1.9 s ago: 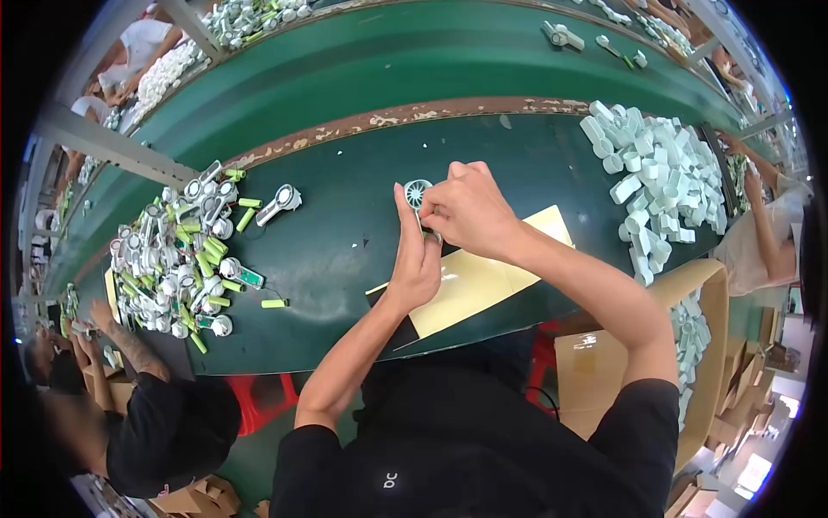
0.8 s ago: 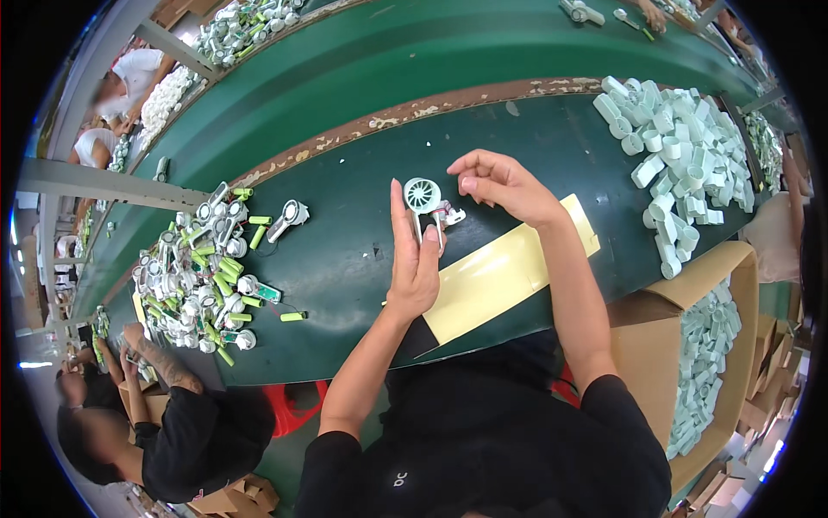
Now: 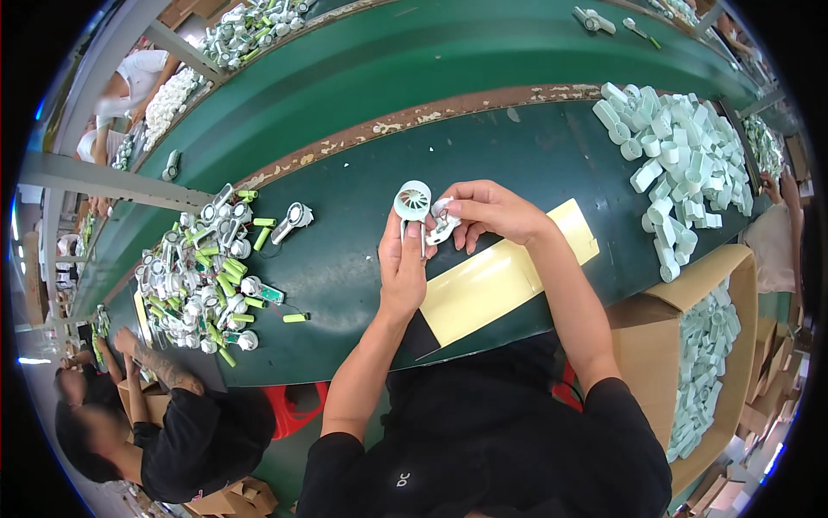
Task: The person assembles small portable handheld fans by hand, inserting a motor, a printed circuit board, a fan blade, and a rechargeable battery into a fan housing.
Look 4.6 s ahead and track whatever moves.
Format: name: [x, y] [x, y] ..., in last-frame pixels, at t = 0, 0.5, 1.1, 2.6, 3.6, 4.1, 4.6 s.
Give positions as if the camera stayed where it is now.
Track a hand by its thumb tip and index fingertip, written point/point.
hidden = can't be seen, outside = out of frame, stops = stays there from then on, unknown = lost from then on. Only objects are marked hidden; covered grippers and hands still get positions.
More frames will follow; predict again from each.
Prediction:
mint fan housing: [413, 214] [418, 216] [422, 221] [480, 245] [415, 199] [397, 153] [391, 117]
white fan motor and circuit board assembly: [442, 223] [458, 215] [448, 225] [482, 247] [394, 193] [386, 155] [384, 118]
left hand: [413, 221]/[422, 198] [423, 222]/[430, 194] [439, 228]/[432, 192] [477, 268]/[461, 229] [395, 216]/[416, 196] [396, 173]/[395, 160] [395, 133]/[391, 127]
right hand: [446, 203]/[439, 214] [469, 229]/[467, 187] [454, 234]/[451, 199] [490, 185]/[478, 209] [484, 138]/[483, 158] [476, 150]/[477, 163] [476, 149]/[477, 158]

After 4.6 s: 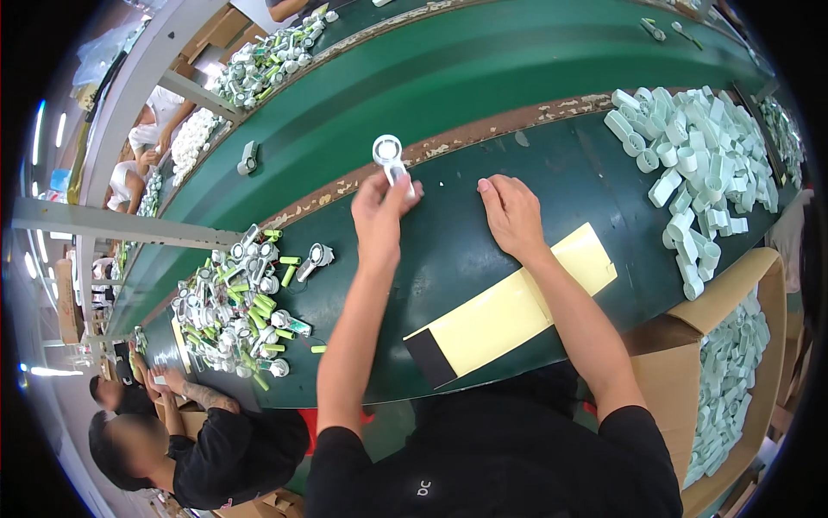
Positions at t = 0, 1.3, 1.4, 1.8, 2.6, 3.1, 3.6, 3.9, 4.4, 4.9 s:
mint fan housing: [392, 163] [408, 77] stops
mint fan housing: hidden hidden hidden hidden [342, 238] [431, 242] [428, 252] [429, 253] [431, 246] [425, 244]
white fan motor assembly with green battery: [314, 260] [394, 241] [404, 234] [450, 207] [483, 172] [460, 242] [455, 244] [454, 242] [440, 245] [432, 249]
left hand: [402, 175]/[399, 167] [377, 262]/[373, 246] [390, 253]/[392, 232] [664, 250]/[691, 230] [321, 227]/[353, 207] [403, 234]/[438, 225] [405, 250]/[439, 232] [424, 266]/[443, 234] [438, 274]/[403, 214] [434, 275]/[401, 215]
right hand: [484, 182]/[487, 190] [408, 263]/[398, 224] [419, 253]/[408, 219] [467, 220]/[469, 197] [493, 189]/[494, 166] [487, 242]/[464, 201] [491, 244]/[464, 207] [488, 242]/[464, 206] [474, 248]/[454, 209] [466, 254]/[448, 216]

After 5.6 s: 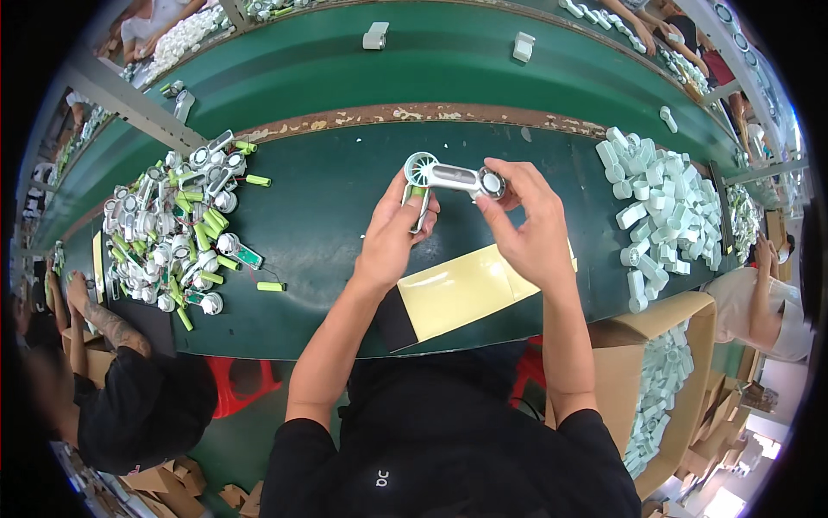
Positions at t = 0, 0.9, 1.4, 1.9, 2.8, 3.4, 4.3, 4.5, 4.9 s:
mint fan housing: [418, 188] [406, 174] [411, 175] [409, 174] [441, 197] [440, 201] [432, 193] [429, 192] [419, 189]
white fan motor assembly with green battery: [466, 179] [430, 171] [436, 172] [432, 170] hidden hidden hidden hidden hidden
small black foam pad: hidden hidden hidden [409, 309] [455, 219] [448, 227] [439, 223] [436, 221] [429, 217]
yellow backing sheet with black pads: [476, 290] [476, 290] [476, 290] [482, 276] [489, 278] stops
left hand: [419, 195]/[426, 164] [410, 201]/[405, 149] [421, 209]/[393, 148] [422, 198]/[400, 155] [444, 229]/[421, 173] [445, 240]/[430, 177] [439, 232]/[416, 176] [438, 229]/[416, 176] [433, 218]/[409, 172]
right hand: [483, 199]/[488, 164] [402, 306]/[398, 285] [404, 301]/[405, 291] [418, 306]/[422, 300] [470, 220]/[473, 213] [464, 218]/[465, 216] [447, 209]/[447, 210] [442, 207]/[443, 209] [441, 210]/[437, 215]

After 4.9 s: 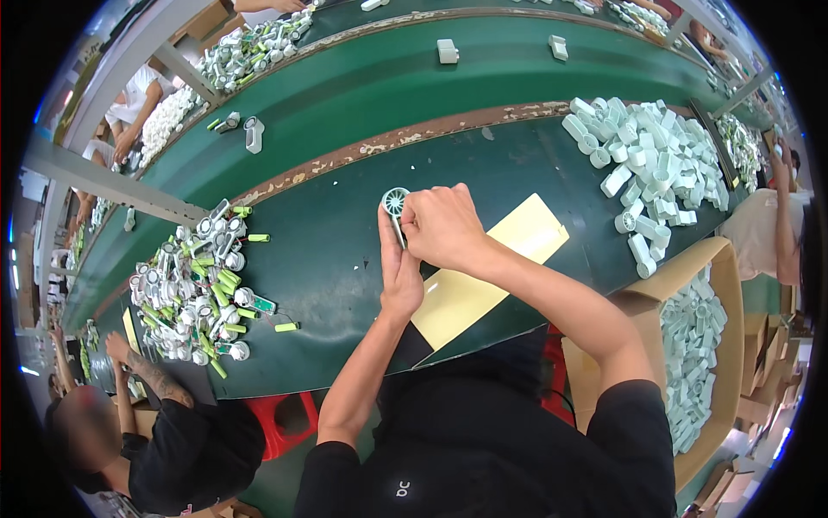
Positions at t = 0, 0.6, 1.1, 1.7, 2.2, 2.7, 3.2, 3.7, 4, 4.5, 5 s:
mint fan housing: [397, 212] [396, 216] [409, 216] [409, 220] [411, 220] [410, 222] [401, 220] [405, 219] [401, 219] [405, 220] [430, 229]
white fan motor assembly with green battery: hidden [424, 215] [436, 226] [435, 232] [439, 231] [436, 238] [434, 223] [427, 223] [426, 218] [426, 220] [445, 235]
left hand: [415, 236]/[385, 199] [405, 238]/[383, 201] [413, 236]/[412, 201] [408, 230]/[420, 209] [416, 234]/[422, 211] [408, 231]/[426, 217] [397, 233]/[411, 207] [414, 230]/[415, 208] [416, 236]/[403, 202] [414, 237]/[394, 198] [437, 253]/[426, 207]
right hand: [419, 227]/[417, 232] [418, 213]/[451, 136] [421, 259]/[410, 182] [419, 258]/[409, 190] [425, 257]/[411, 186] [420, 260]/[409, 193] [446, 208]/[428, 222] [437, 230]/[426, 196] [435, 227]/[422, 192] [433, 226]/[420, 191] [443, 216]/[427, 196]

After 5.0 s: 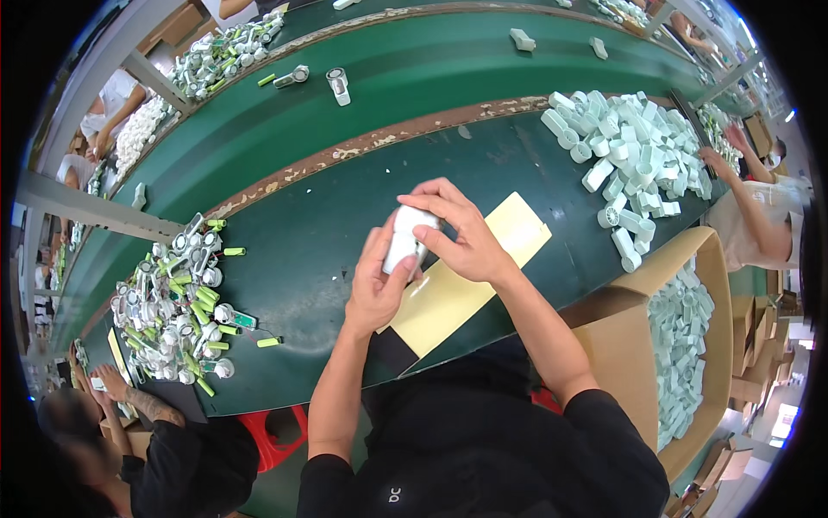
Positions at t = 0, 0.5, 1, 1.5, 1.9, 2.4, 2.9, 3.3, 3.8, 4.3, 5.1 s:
mint fan housing: [406, 238] [423, 247] [418, 250] [378, 217] [355, 165] [261, 93] [351, 55] stops
white fan motor assembly with green battery: [423, 241] [436, 252] [403, 233] [374, 215] [351, 166] hidden hidden hidden hidden hidden hidden
white fan motor assembly with green battery: [235, 316] [235, 316] [235, 316] [235, 316] [235, 316] [235, 316] [235, 316] [235, 316] [327, 277] [418, 192] [445, 178]
left hand: [415, 260]/[402, 213] [433, 267]/[420, 238] [435, 264]/[424, 243] [376, 238]/[388, 221] [351, 181]/[356, 181] [274, 99]/[252, 110] [261, 158]/[245, 133] [254, 331]/[247, 339] [305, 309]/[311, 313] [365, 194]/[370, 187] [595, 222]/[590, 202]
right hand: [420, 222]/[402, 202] [442, 195]/[426, 219] [420, 187]/[416, 209] [427, 169]/[426, 178] [422, 174]/[424, 183] [413, 189]/[419, 195] [411, 201]/[419, 192] [311, 305]/[312, 290] [379, 267]/[331, 251] [416, 209]/[414, 177] [430, 187]/[446, 164]

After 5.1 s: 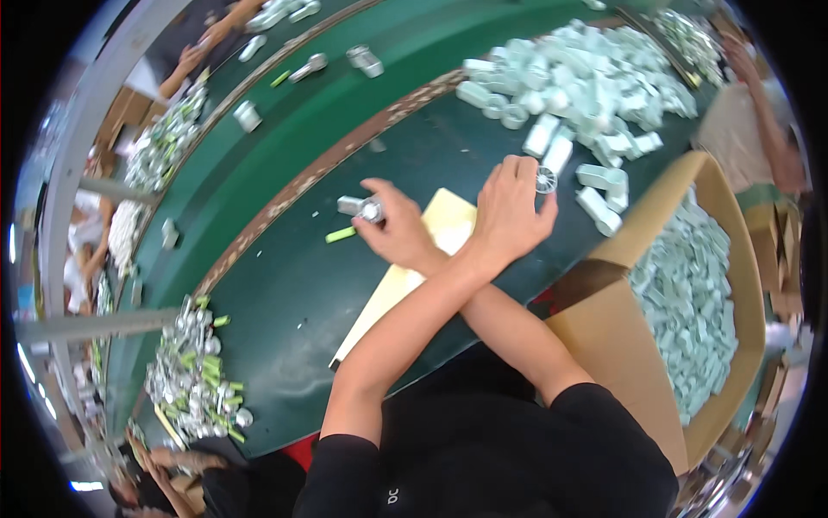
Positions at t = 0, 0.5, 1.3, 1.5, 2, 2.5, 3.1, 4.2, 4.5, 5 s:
mint fan housing: [538, 180] [234, 319] [337, 288] [331, 283] [341, 287] [342, 280] [338, 280] [339, 277] [334, 280] [340, 278]
white fan motor assembly with green battery: [361, 207] [367, 207] [320, 252] [299, 275] [300, 276] [302, 273] [300, 280] [307, 268] [309, 260] [306, 267]
left hand: [543, 194]/[530, 174] [205, 328]/[217, 301] [329, 276]/[339, 262] [326, 280]/[341, 260] [318, 290]/[345, 253] [348, 290]/[342, 251] [341, 287]/[324, 251] [347, 293]/[338, 254] [351, 307]/[333, 252] [354, 294]/[330, 253]
right hand: [356, 218]/[365, 188] [386, 216]/[387, 189] [379, 211]/[322, 196] [359, 235]/[302, 220] [345, 245]/[300, 231] [351, 243]/[303, 231] [350, 247]/[304, 238] [353, 238]/[310, 224] [355, 234]/[313, 216] [352, 238]/[309, 223]

